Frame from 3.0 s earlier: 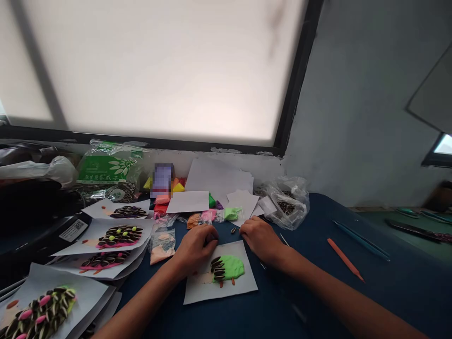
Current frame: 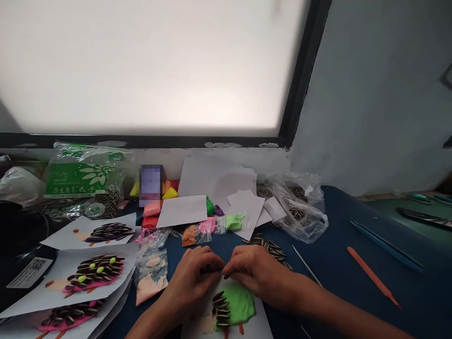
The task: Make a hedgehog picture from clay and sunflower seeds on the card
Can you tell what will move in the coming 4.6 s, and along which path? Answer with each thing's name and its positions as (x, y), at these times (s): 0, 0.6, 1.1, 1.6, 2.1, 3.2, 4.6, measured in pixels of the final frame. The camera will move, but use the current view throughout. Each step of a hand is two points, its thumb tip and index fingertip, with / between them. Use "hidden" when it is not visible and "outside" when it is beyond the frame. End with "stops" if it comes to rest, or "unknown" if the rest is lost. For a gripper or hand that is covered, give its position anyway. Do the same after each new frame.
striped sunflower seed: (226, 276) (223, 288) (225, 264) (226, 265) (224, 268) (221, 290) (224, 289)
left hand: (220, 271)/(224, 277) (219, 270)/(224, 277) (218, 270)/(222, 268) (220, 261)/(224, 268) (221, 259)/(225, 267) (217, 269)/(226, 276) (214, 271)/(226, 276)
right hand: (232, 276)/(220, 281) (232, 283)/(220, 291) (233, 262)/(227, 266) (231, 264)/(223, 267) (230, 264)/(228, 273) (230, 286)/(222, 296) (256, 250)/(253, 260)

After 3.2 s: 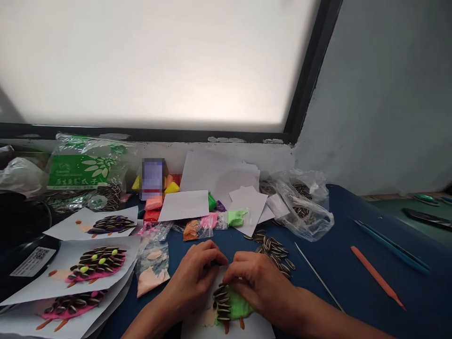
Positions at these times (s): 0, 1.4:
right hand: (231, 281)/(223, 290) (258, 246)/(255, 256)

